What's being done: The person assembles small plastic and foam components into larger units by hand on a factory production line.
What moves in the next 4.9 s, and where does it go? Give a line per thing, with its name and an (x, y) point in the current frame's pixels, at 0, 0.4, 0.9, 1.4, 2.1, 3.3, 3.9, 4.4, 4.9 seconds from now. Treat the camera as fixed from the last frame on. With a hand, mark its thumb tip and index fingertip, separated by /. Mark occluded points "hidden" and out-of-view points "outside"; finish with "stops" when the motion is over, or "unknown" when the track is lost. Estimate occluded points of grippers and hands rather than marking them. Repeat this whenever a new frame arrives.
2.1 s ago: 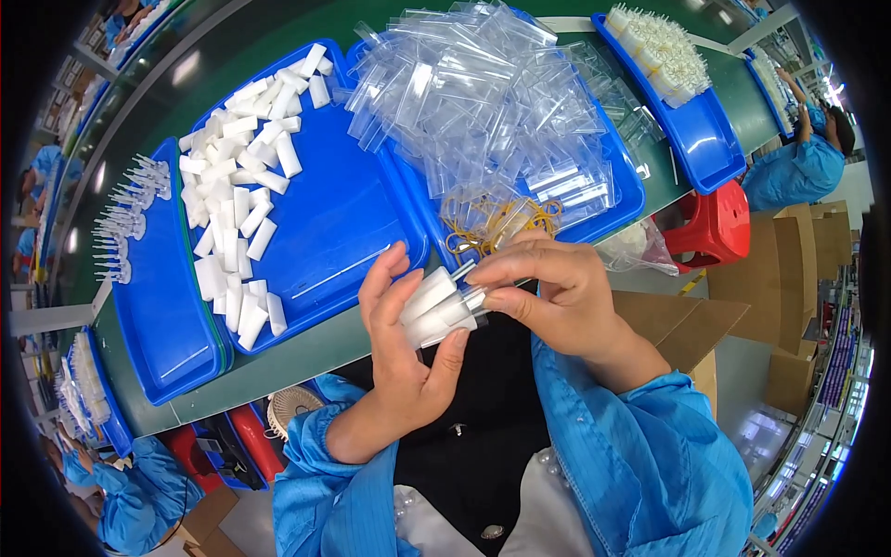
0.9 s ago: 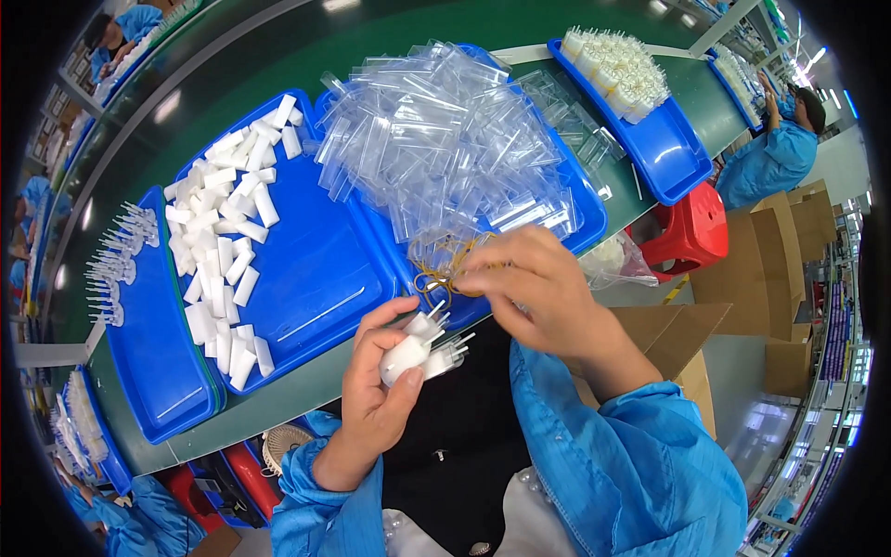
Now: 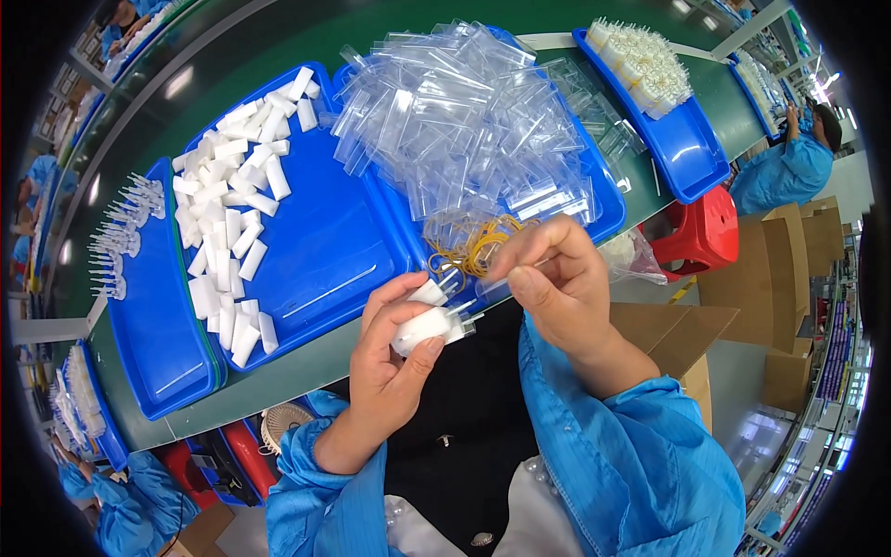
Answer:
pronged plastic holder with foam wedges: (427, 320) (424, 323) (425, 324) (429, 324) (426, 328) (430, 341) (437, 356) (441, 341) (436, 333)
clear plastic sleeve: (510, 276) (495, 283) (483, 292) (474, 298) (454, 316) (441, 358) hidden hidden hidden
left hand: (442, 339)/(434, 311) (439, 339)/(428, 312) (442, 339)/(431, 315) (448, 340)/(434, 314) (436, 335)/(429, 317) (455, 375)/(390, 317) (446, 368)/(434, 342) (441, 356)/(432, 334) (449, 351)/(435, 325)
right hand: (515, 271)/(528, 256) (494, 277)/(497, 244) (489, 292)/(478, 243) (482, 295)/(466, 261) (472, 311)/(462, 287) (454, 363)/(448, 341) (477, 384)/(475, 363) (501, 201)/(485, 183) (512, 258)/(528, 231)

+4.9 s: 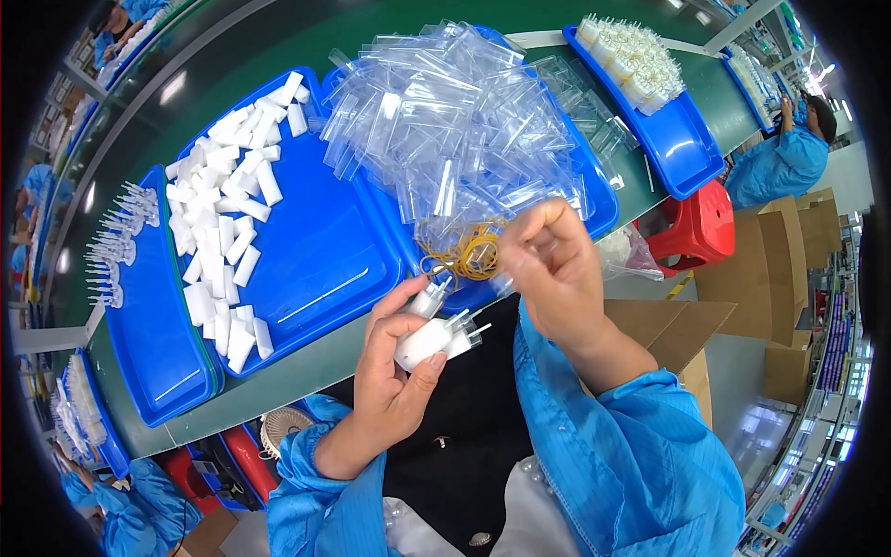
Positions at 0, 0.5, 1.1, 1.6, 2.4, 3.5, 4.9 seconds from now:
pronged plastic holder with foam wedges: (430, 334) (425, 338) (420, 336) (414, 336) (418, 337) (434, 397) (421, 353)
clear plastic sleeve: (518, 269) (469, 297) (469, 301) (455, 313) (456, 321) hidden hidden
left hand: (443, 352)/(429, 327) (445, 354)/(428, 327) (443, 351)/(423, 328) (430, 344)/(417, 328) (436, 350)/(423, 325) (439, 466)/(453, 312) (468, 376)/(450, 345)
right hand: (504, 258)/(519, 231) (466, 304)/(448, 252) (476, 299)/(457, 251) (463, 316)/(444, 278) (467, 329)/(455, 296) (474, 434)/(468, 409) (487, 245)/(497, 241)

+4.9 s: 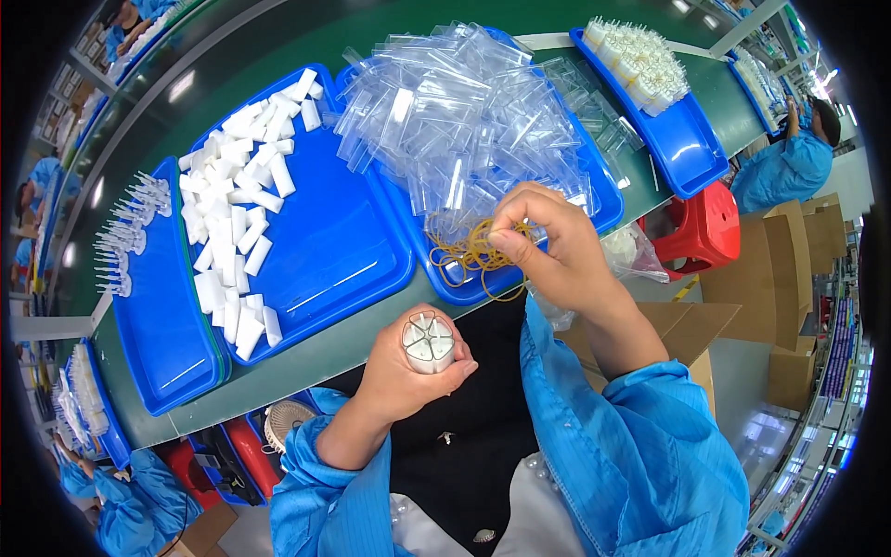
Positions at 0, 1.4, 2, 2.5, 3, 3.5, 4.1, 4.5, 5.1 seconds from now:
pronged plastic holder with foam wedges: (427, 344) (396, 376) (414, 365) (378, 341) (438, 359) (456, 353) (474, 382) (680, 123) (692, 93)
yellow rubber band: (504, 272) (454, 328) (470, 307) (422, 383) (456, 347) (435, 368) (444, 383) (670, 118) hidden
left hand: (474, 368)/(456, 336) (453, 385)/(433, 358) (451, 372)/(395, 275) (435, 364)/(333, 243) (477, 357)/(357, 283) (496, 366)/(389, 248) (501, 376)/(388, 297) (616, 461)/(640, 387) (666, 520)/(671, 510)
right hand: (494, 238)/(504, 234) (467, 323)/(476, 314) (648, 231)/(516, 303) (568, 436)/(513, 453) (464, 404)/(416, 333) (449, 380)/(439, 341) (449, 404)/(446, 369) (670, 116)/(690, 101) (690, 77)/(705, 83)

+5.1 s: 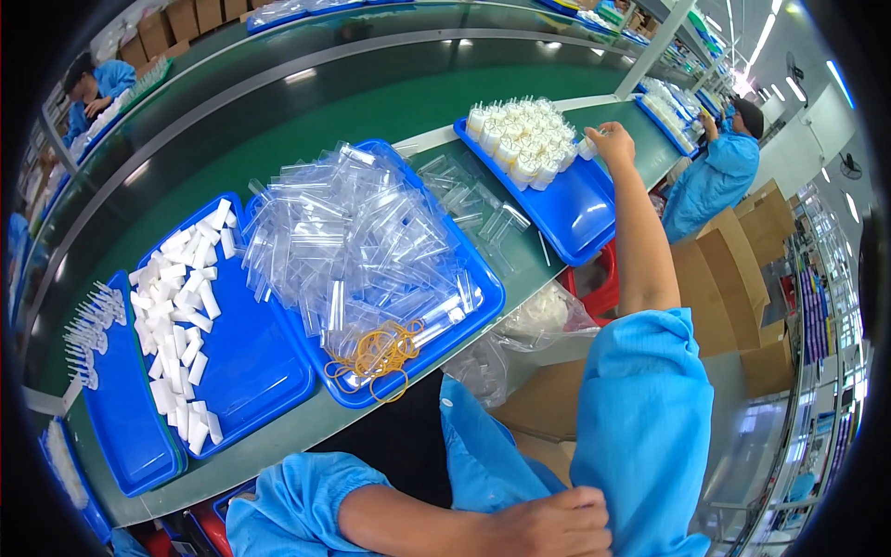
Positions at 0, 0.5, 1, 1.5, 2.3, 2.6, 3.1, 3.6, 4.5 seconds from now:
pronged plastic holder: hidden hidden hidden (80, 369) (219, 474) (234, 470) (223, 458) (230, 464) (265, 451)
white foam wedge: (196, 368) (196, 368) (196, 368) (197, 371) (236, 382) (249, 387) (254, 368) (236, 382) (249, 430)
left hand: outside (474, 516)/(485, 511) (118, 416)/(106, 399) (98, 382)/(90, 361) (231, 493)/(212, 483) (246, 489)/(225, 477) (228, 480)/(210, 466) (229, 478)/(215, 463) (254, 464)/(244, 443)
right hand: (585, 131)/(602, 131) (588, 131)/(595, 134) (405, 56)/(397, 47) (210, 366)/(202, 362) (255, 380)/(241, 373) (272, 387)/(257, 382) (276, 371)/(265, 362) (260, 378)/(250, 372) (278, 434)/(266, 427)

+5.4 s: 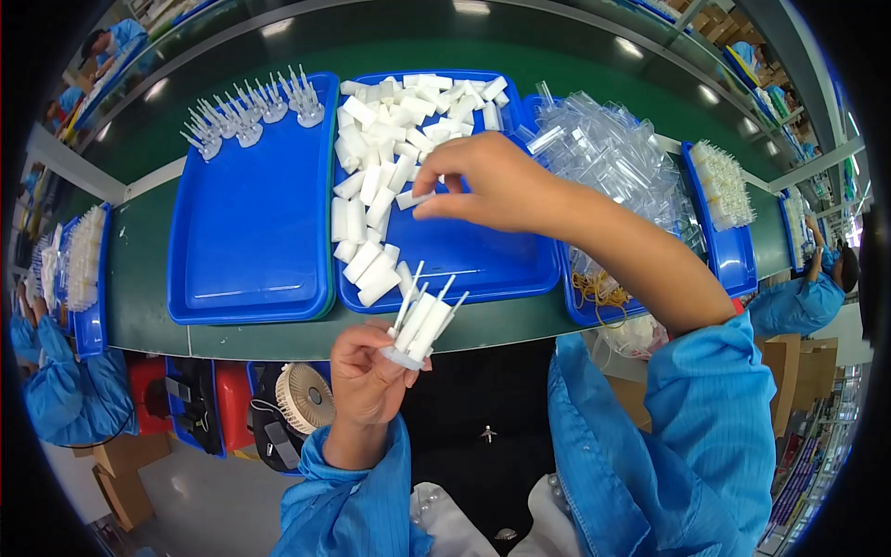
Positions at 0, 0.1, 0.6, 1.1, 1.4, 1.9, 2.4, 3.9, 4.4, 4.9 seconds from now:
pronged plastic holder: (408, 347) (409, 346) (423, 348) (454, 347) (471, 352) (479, 356) (473, 355) (439, 376) (440, 362) (427, 340)
white foam wedge: (429, 327) (432, 328) (447, 332) (479, 335) (498, 342) (508, 351) (498, 346) (468, 373) hidden hidden
white foam wedge: (414, 198) (414, 196) (445, 228) (488, 269) (492, 299) (496, 328) (492, 328) (456, 360) (459, 344) (445, 321)
white foam wedge: hidden hidden hidden hidden hidden hidden hidden (432, 243) (442, 225) (460, 219)
left hand: (396, 363)/(382, 336) (400, 368)/(384, 343) (416, 369)/(407, 351) (440, 363)/(444, 347) (459, 365)/(465, 350) (466, 368)/(469, 354) (462, 367)/(466, 354) (430, 397)/(427, 374) (440, 383)/(438, 365) (434, 359)/(440, 347)
right hand: (428, 224)/(422, 196) (420, 208)/(412, 190) (460, 233)/(455, 217) (510, 267)/(505, 254) (520, 301)/(515, 289) (527, 329)/(515, 316) (509, 318)/(497, 308) (452, 247)/(437, 237) (459, 225)/(449, 220) (472, 223)/(436, 206)

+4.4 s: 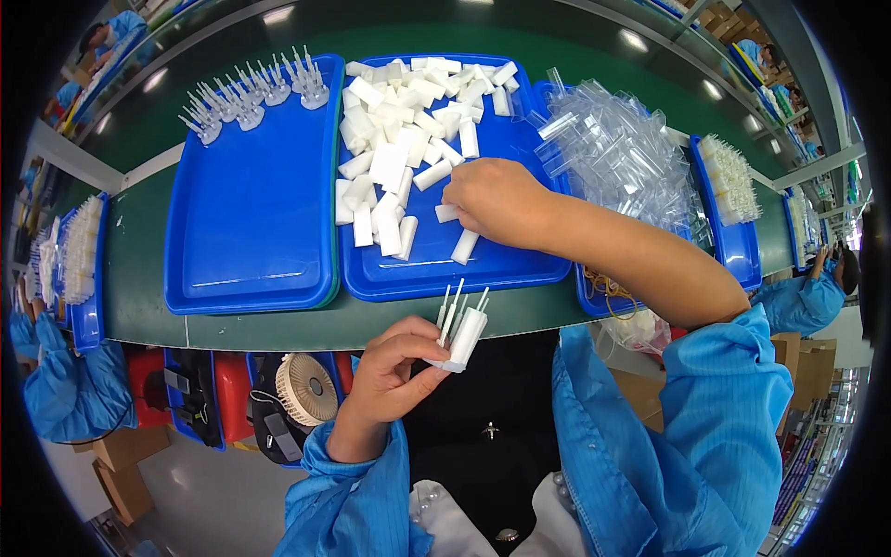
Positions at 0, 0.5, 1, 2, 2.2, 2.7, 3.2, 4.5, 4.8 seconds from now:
pronged plastic holder: (448, 352) (435, 330) (449, 325) (456, 346) (461, 354) (456, 350) (457, 341) (468, 348) (445, 342)
white foam wedge: (468, 334) (453, 310) (472, 308) hidden hidden hidden hidden hidden hidden
white foam wedge: (450, 212) (470, 205) (476, 255) (464, 325) (475, 337) (469, 332) hidden hidden hidden
white foam wedge: (465, 245) (465, 245) (465, 245) (465, 245) (468, 244) (475, 251) (472, 251) (476, 329) (445, 318)
left hand: (447, 375)/(447, 356) (442, 350)/(449, 337) (457, 346)/(468, 331) (450, 364)/(444, 347) (458, 370)/(453, 355) (452, 367)/(449, 350) (460, 359)/(460, 342) (468, 358)/(457, 338) (450, 359)/(433, 341)
right hand: (467, 211)/(457, 206) (481, 210)/(444, 191) (480, 248)/(458, 232) (477, 254)/(462, 236) (481, 245)/(465, 231) (494, 250)/(481, 238) (497, 249)/(491, 240) (495, 316)/(489, 308) (467, 278)/(457, 260)

